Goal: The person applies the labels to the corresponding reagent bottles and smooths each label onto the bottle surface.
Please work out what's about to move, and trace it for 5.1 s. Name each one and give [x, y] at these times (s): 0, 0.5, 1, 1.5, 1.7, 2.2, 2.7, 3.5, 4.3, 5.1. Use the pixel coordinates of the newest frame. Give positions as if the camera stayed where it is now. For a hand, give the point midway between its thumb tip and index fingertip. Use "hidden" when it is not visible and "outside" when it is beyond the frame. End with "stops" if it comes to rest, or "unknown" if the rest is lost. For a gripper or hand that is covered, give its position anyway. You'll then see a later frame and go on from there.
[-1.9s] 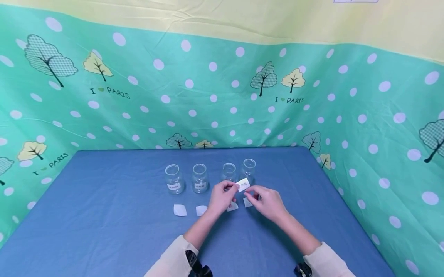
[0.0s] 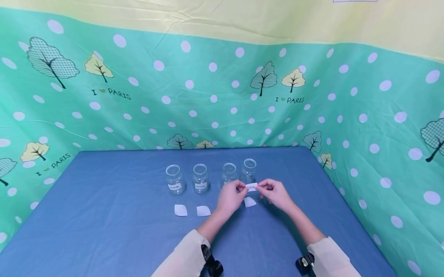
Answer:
left hand: [245, 189] [246, 185] [246, 183] [245, 183] [244, 183] [243, 183] [242, 185] [241, 179] [241, 178] [243, 183]
right hand: [254, 189] [255, 185] [255, 183] [254, 182] [253, 182] [253, 181] [253, 181] [251, 176] stops

